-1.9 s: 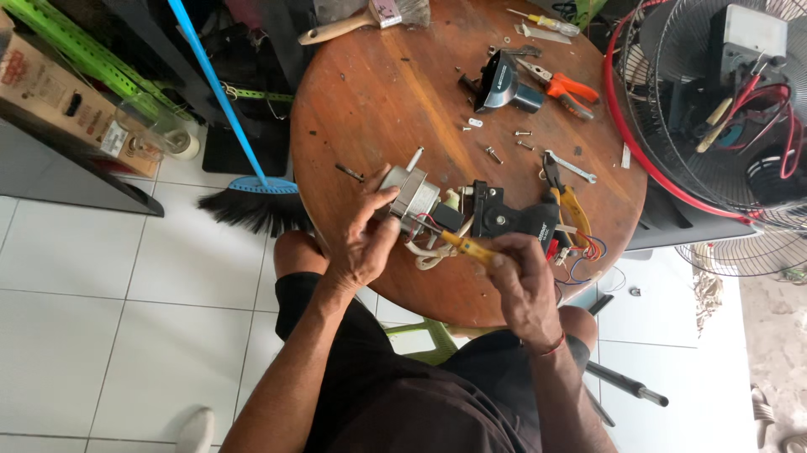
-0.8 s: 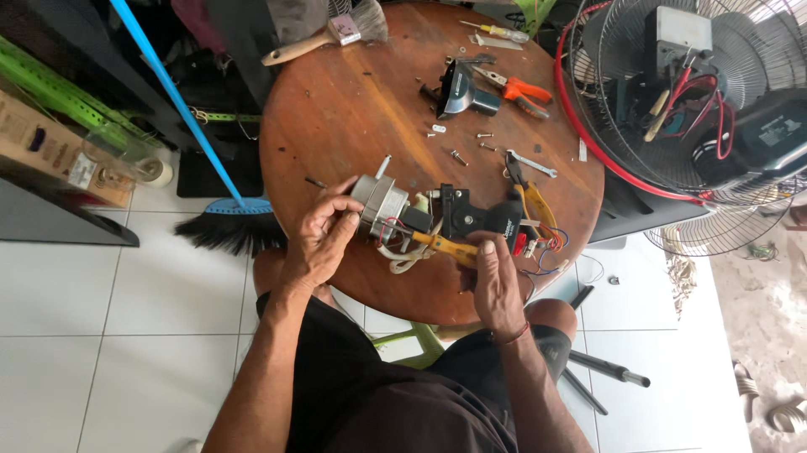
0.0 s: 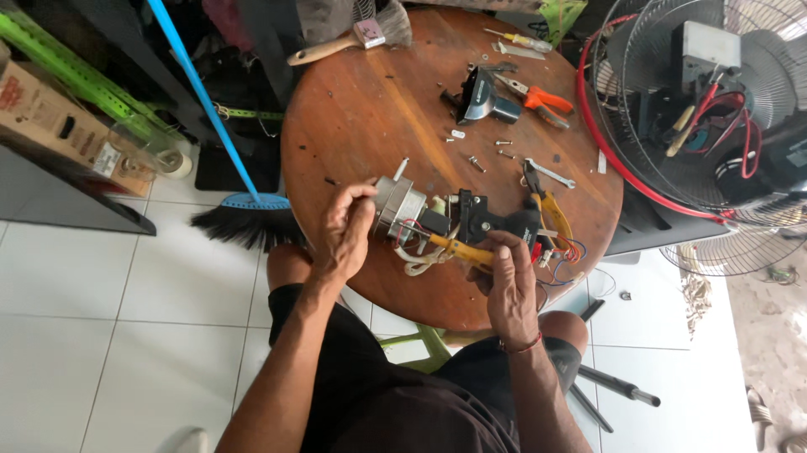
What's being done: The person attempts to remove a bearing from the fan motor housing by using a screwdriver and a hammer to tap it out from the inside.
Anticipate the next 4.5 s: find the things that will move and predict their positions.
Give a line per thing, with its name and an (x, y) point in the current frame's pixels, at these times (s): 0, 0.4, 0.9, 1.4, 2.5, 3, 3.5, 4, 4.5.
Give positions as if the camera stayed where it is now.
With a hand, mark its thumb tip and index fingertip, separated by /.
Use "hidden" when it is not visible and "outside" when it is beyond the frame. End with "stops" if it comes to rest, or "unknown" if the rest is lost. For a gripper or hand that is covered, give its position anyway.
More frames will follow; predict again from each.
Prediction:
yellow-handled screwdriver: (463, 249) (463, 245) (462, 247) (463, 244) (464, 244) (464, 243) (463, 246) (463, 247) (493, 245)
left hand: (372, 207)/(376, 196) (376, 221)/(379, 216) (375, 220)/(379, 212) (379, 226)/(382, 212) (379, 225)/(382, 213) (379, 224)/(382, 213) (379, 227)/(381, 217) (377, 226)/(380, 217) (364, 223)/(367, 215)
right hand: (508, 257)/(492, 242) (506, 252)/(493, 235) (508, 255)/(496, 235) (507, 253)/(507, 226) (506, 254)/(507, 226) (505, 256)/(508, 227) (507, 253)/(504, 230) (507, 254)/(504, 231) (502, 278)/(491, 246)

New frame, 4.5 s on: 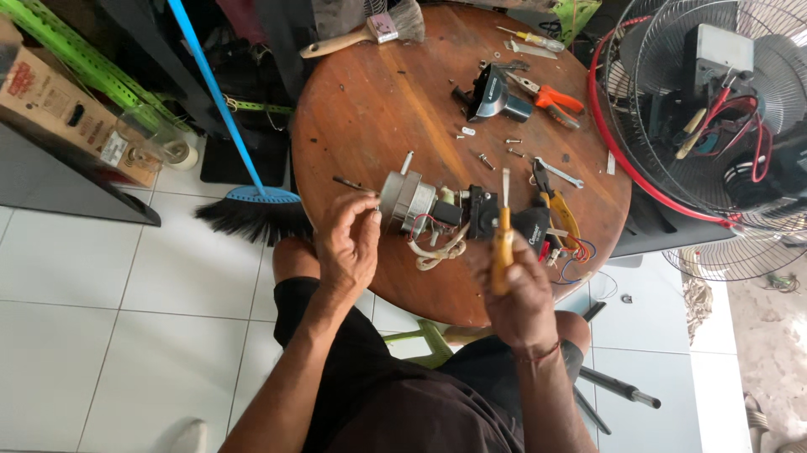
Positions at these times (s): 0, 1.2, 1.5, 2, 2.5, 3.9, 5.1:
yellow-handled screwdriver: (503, 242) (480, 257) (476, 270) (482, 276) (514, 243) (471, 245) (471, 239)
motor end cover with cream gearbox: (432, 203) (432, 203) (432, 203) (432, 203) (432, 203) (433, 177) (432, 175)
small black capacitor: (445, 214) (445, 214) (445, 214) (445, 214) (445, 214) (449, 183) (448, 180)
left hand: (376, 217)/(379, 208) (429, 264)/(433, 250) (431, 269)/(434, 255) (438, 286)/(444, 275) (425, 280)/(437, 259) (453, 206)/(433, 184) (449, 204)/(432, 184)
right hand: (512, 275)/(501, 243) (443, 264)/(443, 258) (447, 273)/(450, 269) (452, 282)/(450, 273) (489, 247)/(496, 239) (473, 275)/(473, 243) (474, 267)/(470, 233)

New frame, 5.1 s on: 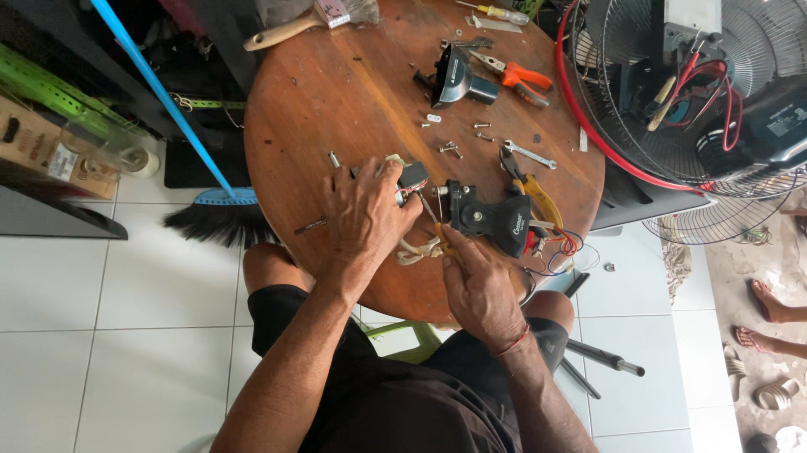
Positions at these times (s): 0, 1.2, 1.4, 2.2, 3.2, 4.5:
yellow-handled screwdriver: (441, 235) (446, 235) (451, 235) (454, 238) stops
right hand: (447, 265)/(440, 229) (454, 264)/(459, 252) (466, 262)/(465, 247) (453, 279)/(468, 260) (482, 279)/(485, 257) (488, 278)/(482, 264)

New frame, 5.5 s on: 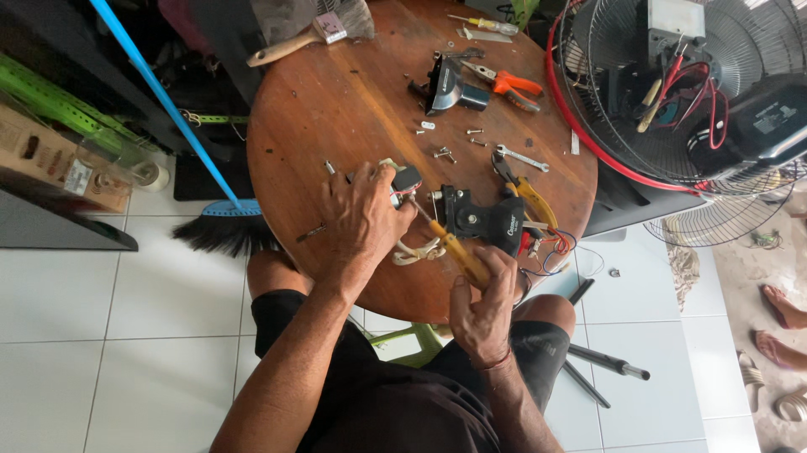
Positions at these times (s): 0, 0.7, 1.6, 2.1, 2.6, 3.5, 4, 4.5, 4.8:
yellow-handled screwdriver: (451, 243) (445, 187) (467, 141) (422, 189) (443, 260) (401, 181) (405, 182) (408, 176) (423, 172)
metal fan motor: (368, 196) (369, 196) (376, 194) (367, 195) (368, 195) (357, 211) (358, 212) (357, 209) (350, 192)
motor end cover with cream gearbox: (390, 171) (391, 172) (393, 179) (391, 181) (395, 186) (386, 195) (386, 197) (386, 195) (383, 177)
small black capacitor: (406, 179) (408, 180) (410, 184) (408, 201) (428, 272) (417, 265) stops
left hand: (410, 207)/(388, 181) (415, 205)/(391, 184) (399, 210)/(398, 183) (394, 218)/(387, 173) (389, 201)/(370, 157) (379, 258)/(350, 187) (377, 260)/(352, 186) (381, 258)/(350, 191) (384, 242)/(338, 165)
right hand: (464, 282)/(481, 255) (420, 203)/(440, 200) (455, 163)/(469, 153) (406, 223)/(417, 202) (432, 287)/(437, 263) (380, 212)/(392, 176) (380, 209)/(389, 198) (392, 200)/(397, 176) (407, 187)/(405, 198)

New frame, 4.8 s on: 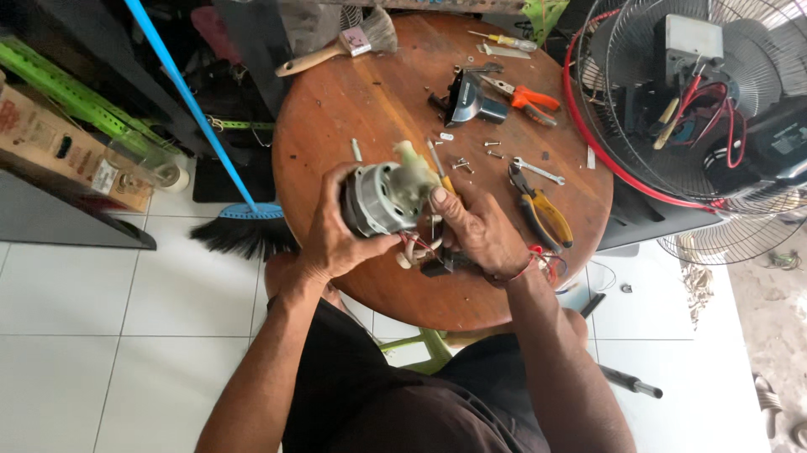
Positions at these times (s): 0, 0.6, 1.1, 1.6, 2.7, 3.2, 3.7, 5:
yellow-handled screwdriver: (445, 182) (440, 228) (463, 235) (491, 194) stops
metal fan motor: (373, 200) (376, 217) (367, 199) (374, 208) (379, 211) (379, 211) (379, 214) (391, 229)
motor end cover with cream gearbox: (405, 186) (406, 220) (380, 178) (400, 196) (396, 191) (394, 193) (392, 196) (421, 204)
orange-handled pliers: (523, 98) (523, 98) (523, 98) (523, 98) (523, 101) (496, 134) (410, 218) (552, 162)
left hand: (404, 249)/(362, 174) (389, 239)/(363, 211) (399, 236)/(350, 172) (389, 243)/(351, 183) (401, 246)/(356, 191) (396, 246)/(362, 195) (406, 247)/(365, 197) (410, 257)/(377, 208)
right hand: (429, 196)/(425, 207) (401, 259)/(413, 214) (442, 257)/(454, 236) (484, 221)/(490, 202) (518, 129)/(539, 104) (487, 173)/(511, 130) (405, 245)/(408, 209) (401, 247)/(423, 188)

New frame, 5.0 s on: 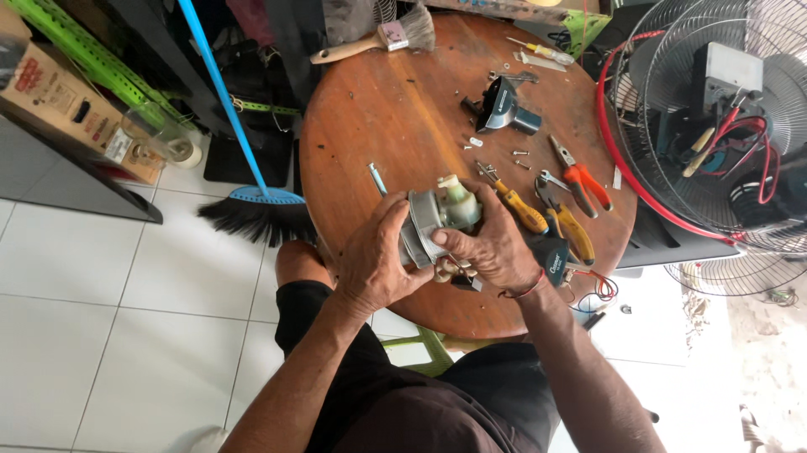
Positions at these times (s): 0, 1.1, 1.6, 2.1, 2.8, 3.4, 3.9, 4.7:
metal fan motor: (420, 229) (403, 229) (410, 236) (413, 238) (433, 246) (433, 248) (431, 251) (401, 219)
motor end cover with cream gearbox: (454, 208) (508, 153) (515, 157) stops
left hand: (434, 260)/(410, 208) (428, 259)/(378, 213) (440, 269)/(384, 229) (447, 268)/(381, 221) (446, 299)/(410, 239) (445, 281)/(418, 227) (415, 265)/(358, 198) (384, 202)/(391, 209)
right hand: (429, 248)/(454, 191) (486, 176)/(529, 141) (501, 174)/(535, 137) (444, 293)/(452, 251) (416, 304)/(470, 212) (429, 290)/(474, 217) (432, 294)/(466, 211) (520, 214)/(523, 201)

